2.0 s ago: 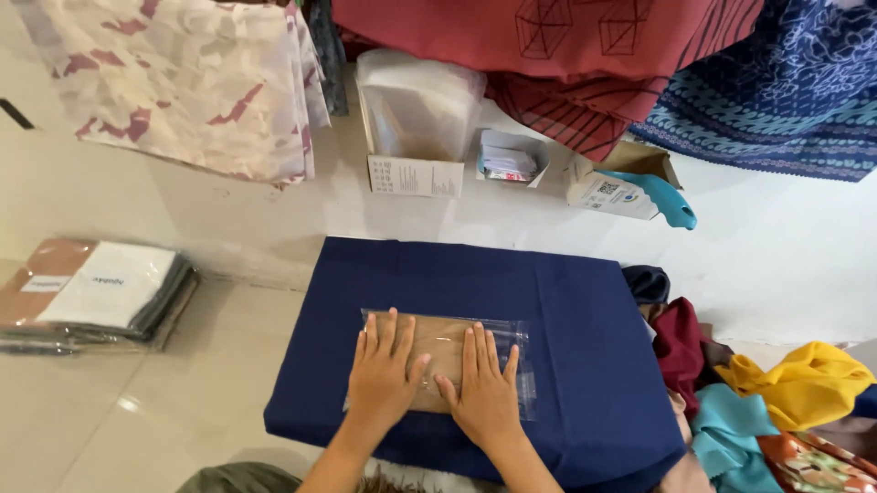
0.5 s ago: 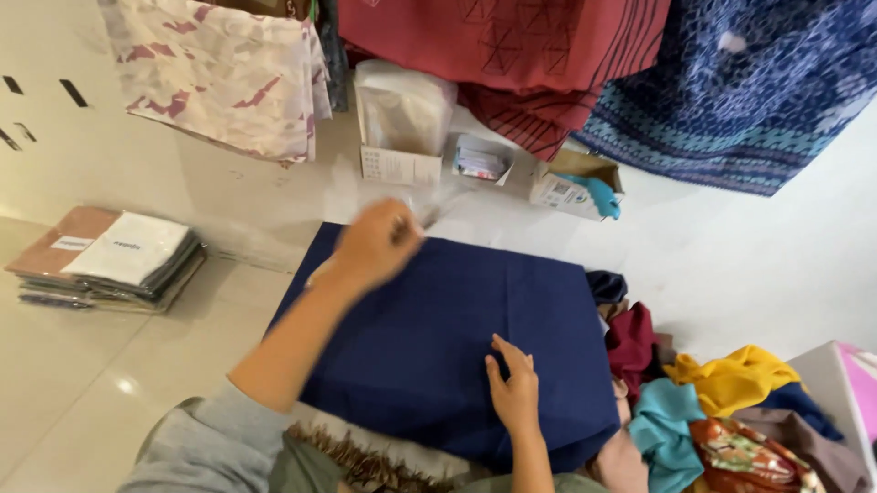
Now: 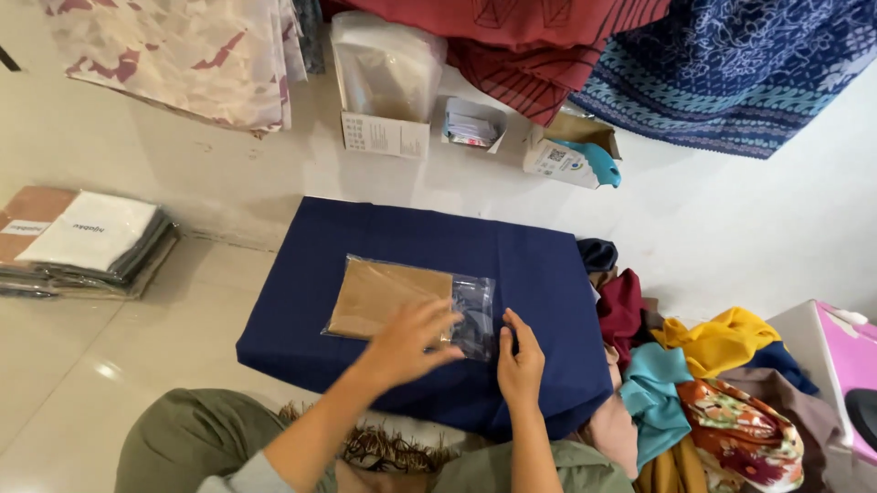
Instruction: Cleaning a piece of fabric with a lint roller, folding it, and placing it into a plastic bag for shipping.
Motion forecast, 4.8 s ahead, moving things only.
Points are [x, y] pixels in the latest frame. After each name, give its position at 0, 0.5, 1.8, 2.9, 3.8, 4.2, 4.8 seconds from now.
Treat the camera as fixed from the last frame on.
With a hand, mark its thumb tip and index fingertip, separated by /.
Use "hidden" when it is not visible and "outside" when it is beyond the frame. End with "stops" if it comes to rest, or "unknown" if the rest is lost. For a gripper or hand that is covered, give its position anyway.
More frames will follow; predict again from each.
white hijabku label card: hidden hidden [496, 148] [477, 304] [461, 288] [447, 286] [439, 293]
left hand: [461, 354]/[460, 314] [386, 305]/[373, 268] [327, 268]/[315, 239] [351, 289]/[352, 259] [357, 294]/[363, 273] [357, 294]/[364, 275] [363, 300]/[369, 286]
right hand: [507, 330]/[508, 310] [415, 321]/[437, 283] [488, 140]/[491, 139] [482, 318]/[483, 316] [464, 296]/[468, 299] [448, 295]/[456, 301] [442, 300]/[449, 310]

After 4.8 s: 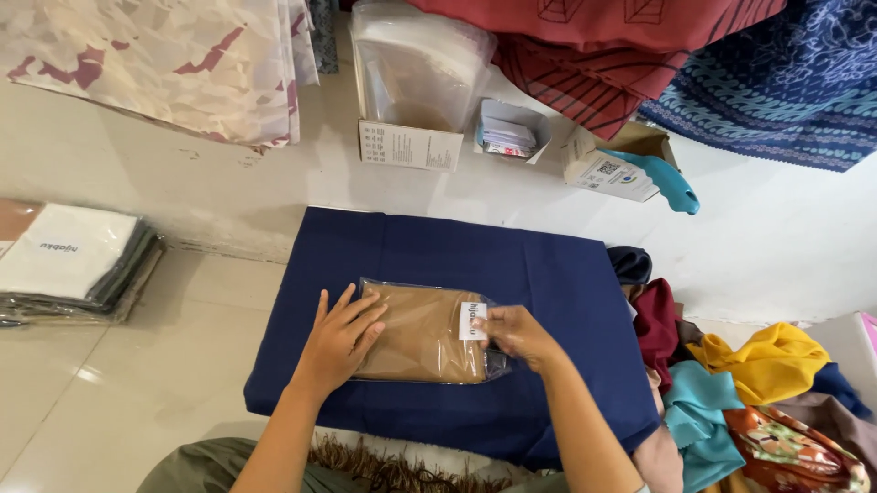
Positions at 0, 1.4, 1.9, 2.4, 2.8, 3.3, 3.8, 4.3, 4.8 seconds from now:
folded brown fabric in clear plastic bag: [425, 334] [426, 333] [423, 333] [422, 333] [424, 334] [439, 335] [445, 332] [499, 264] [476, 339]
white hijabku label card: [473, 320] [454, 331] [432, 327] [425, 330] [426, 331] [426, 331] [431, 335] [482, 287] hidden
left hand: [383, 326]/[388, 308] [387, 326]/[388, 312] [390, 327]/[389, 311] [390, 327]/[389, 311] [389, 327]/[389, 311] [387, 324]/[386, 297] [496, 309]/[483, 281] [515, 235]/[503, 228] [433, 389]/[429, 392]
right hand: [471, 323]/[478, 331] [463, 324]/[464, 321] [437, 319]/[445, 319] [443, 325]/[445, 322] [474, 324]/[472, 326] [530, 351]/[540, 326] [548, 348]/[554, 330] [521, 285]/[544, 253] [511, 394]/[509, 371]

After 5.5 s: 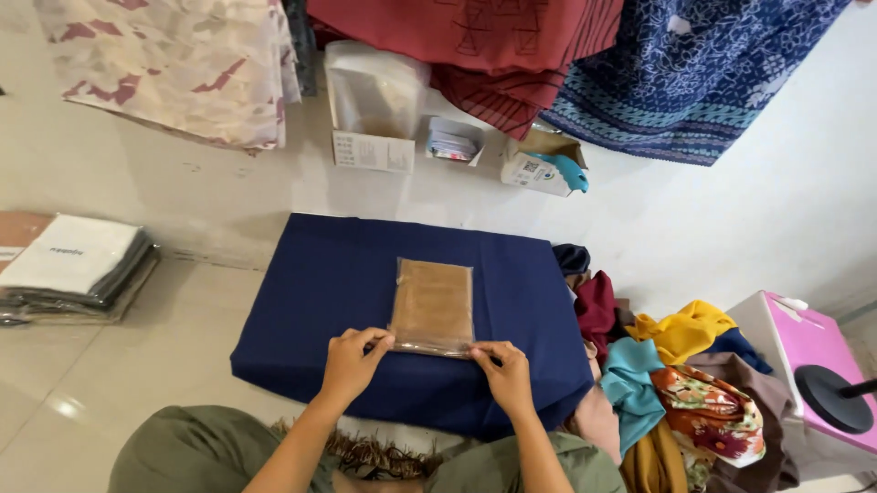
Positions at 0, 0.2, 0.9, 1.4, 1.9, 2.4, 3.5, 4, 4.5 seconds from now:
left hand: [391, 339]/[394, 340] [392, 332]/[395, 340] [398, 331]/[384, 300] [449, 299]/[436, 271] [437, 302]/[437, 272] [437, 302]/[437, 274] stops
right hand: [472, 351]/[470, 348] [477, 344]/[472, 348] [481, 345]/[475, 346] [477, 333]/[488, 319] [437, 293]/[442, 271] [437, 293]/[441, 274] stops

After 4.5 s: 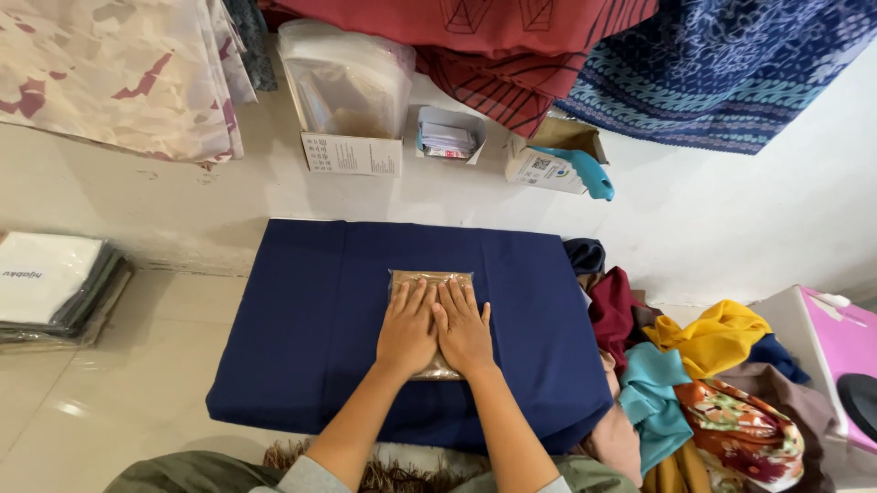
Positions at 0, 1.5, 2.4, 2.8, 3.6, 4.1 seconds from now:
folded brown fabric in clear plastic bag: [430, 323] [433, 330] [432, 331] [432, 331] [430, 345] [242, 268]
white hijabku label card: hidden [439, 319] hidden hidden [432, 330] [234, 262]
left hand: [438, 320]/[435, 287] [396, 293]/[376, 269] [435, 317]/[423, 286] [435, 316]/[423, 286] [433, 308]/[425, 289] [191, 260]/[199, 253]
right hand: [436, 306]/[440, 286] [476, 288]/[487, 280] [435, 313]/[448, 285] [436, 310]/[449, 285] [528, 317]/[525, 301] [527, 313]/[522, 302]

